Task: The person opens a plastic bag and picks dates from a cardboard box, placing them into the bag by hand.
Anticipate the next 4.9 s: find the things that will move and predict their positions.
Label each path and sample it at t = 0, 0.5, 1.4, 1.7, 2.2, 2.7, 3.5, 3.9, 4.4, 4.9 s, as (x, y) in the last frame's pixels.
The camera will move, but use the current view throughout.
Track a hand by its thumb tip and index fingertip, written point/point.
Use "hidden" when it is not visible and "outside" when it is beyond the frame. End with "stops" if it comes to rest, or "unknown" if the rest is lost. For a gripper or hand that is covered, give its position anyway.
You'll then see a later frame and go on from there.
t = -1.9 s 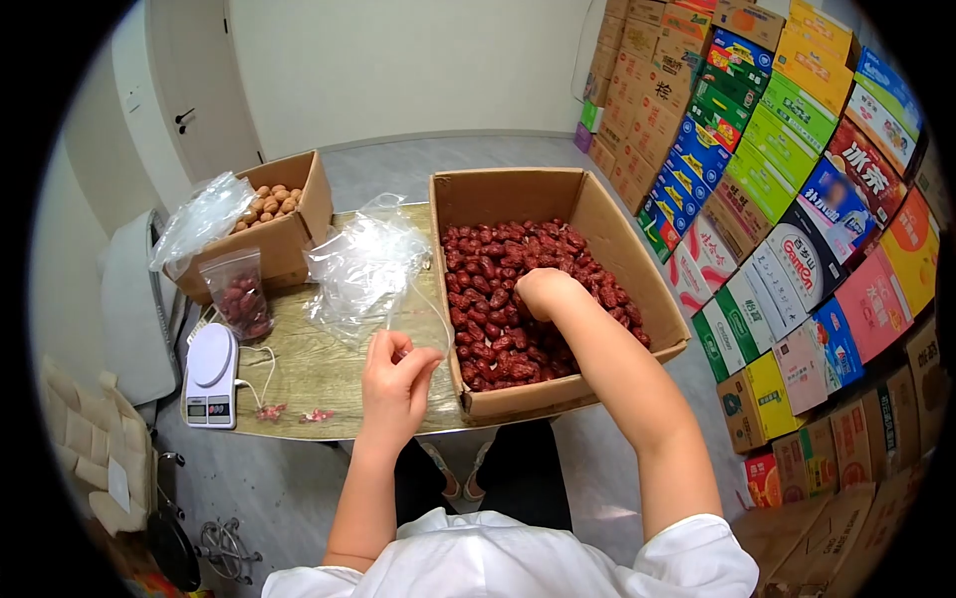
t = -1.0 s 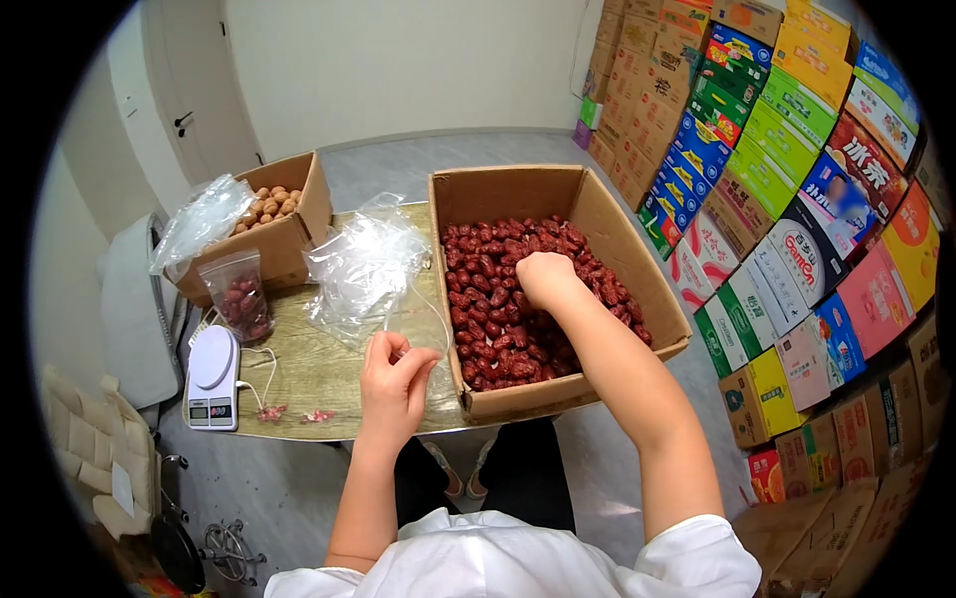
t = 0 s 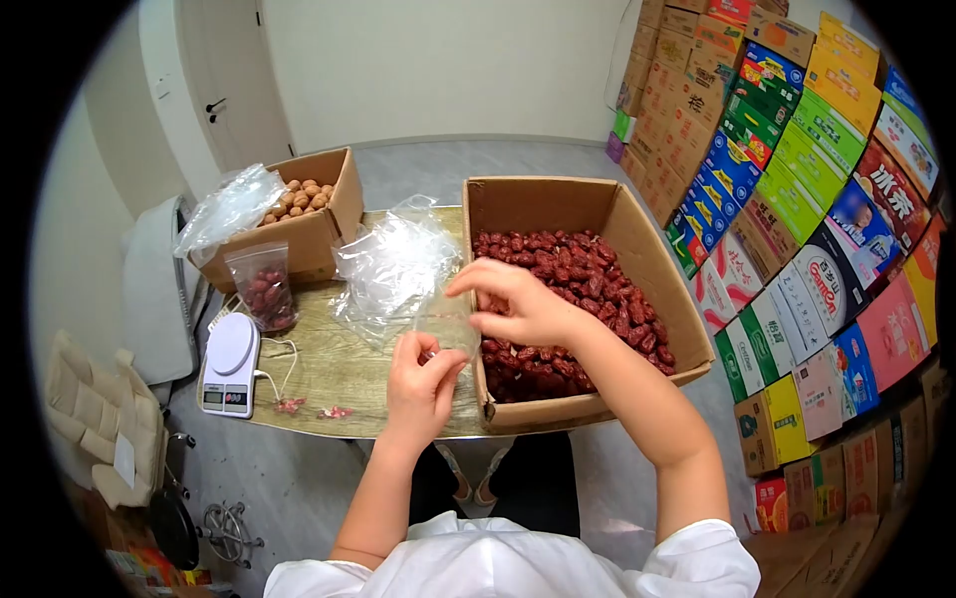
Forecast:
left hand: (458, 366)/(463, 358) (449, 367)/(455, 361) stops
right hand: (479, 319)/(459, 297) (535, 284)/(534, 277) (536, 336)/(532, 317) (534, 324)/(533, 308) (471, 305)/(466, 279) (478, 301)/(470, 292) (559, 350)/(538, 337) (574, 375)/(527, 359) (561, 366)/(532, 360) (555, 367)/(541, 360)

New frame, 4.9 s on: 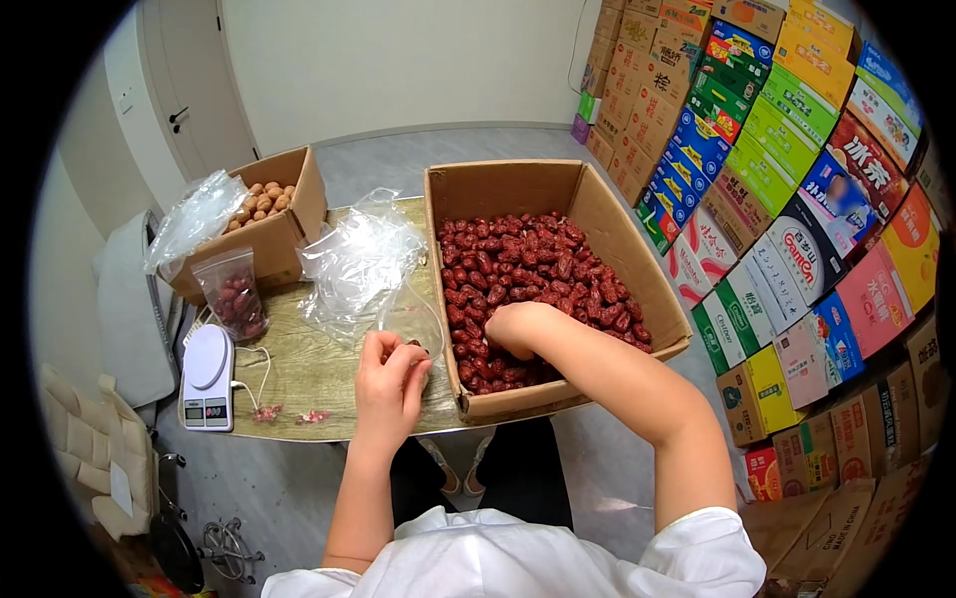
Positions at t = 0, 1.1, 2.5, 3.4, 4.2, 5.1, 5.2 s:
handful of red dates: hidden hidden hidden (472, 258) (416, 344) hidden hidden
left hand: (424, 363)/(419, 358) (401, 356)/(398, 351) (413, 374)/(416, 357) (410, 365)/(409, 357) (416, 366)/(415, 362) unknown
right hand: (529, 353)/(514, 346) (424, 319)/(406, 302) (552, 328)/(532, 308) (469, 276)/(460, 248) (498, 272)/(494, 251) (566, 344)/(548, 326) (563, 343)/(547, 326)

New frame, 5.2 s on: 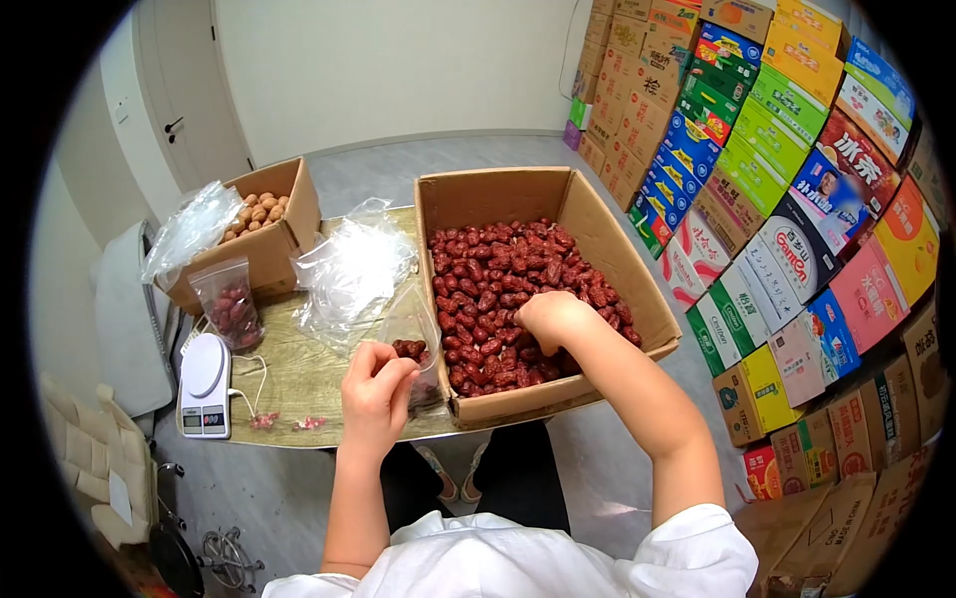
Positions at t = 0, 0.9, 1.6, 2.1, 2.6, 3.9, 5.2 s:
handful of red dates: hidden (411, 310) (410, 350) (414, 349) hidden (413, 352) hidden
right hand: (553, 347)/(537, 330) (409, 332)/(400, 306) (493, 296)/(486, 283) (535, 341)/(513, 331) (539, 352)/(517, 346) (530, 344)/(515, 334) (492, 327)/(472, 308)

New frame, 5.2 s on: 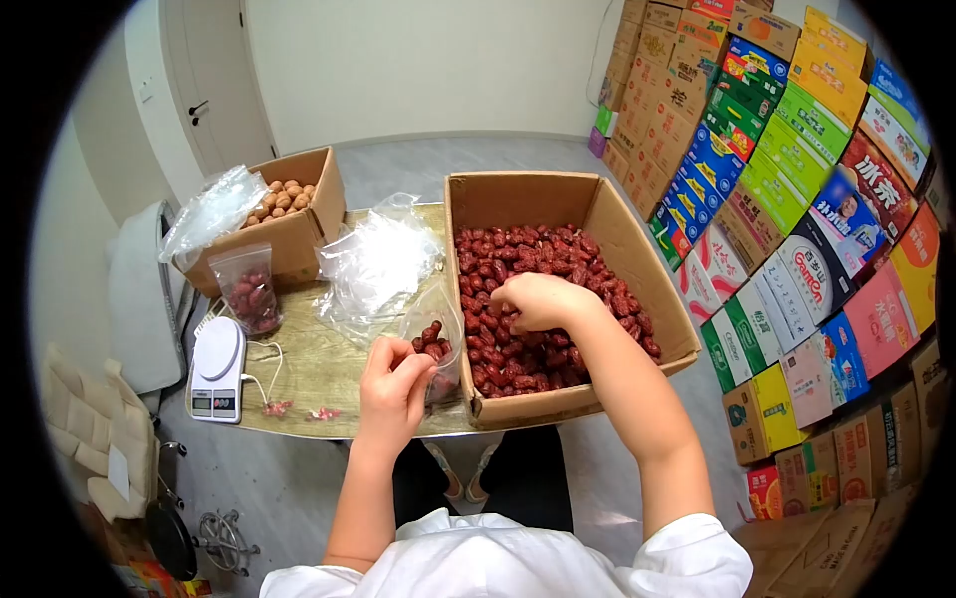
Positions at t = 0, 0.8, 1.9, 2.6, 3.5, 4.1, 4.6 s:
right hand: (517, 329)/(498, 309) (536, 382)/(505, 371) (539, 375)/(515, 369) (517, 333)/(501, 311) (495, 293)/(496, 278) (514, 335)/(493, 317) (500, 340)/(465, 323)

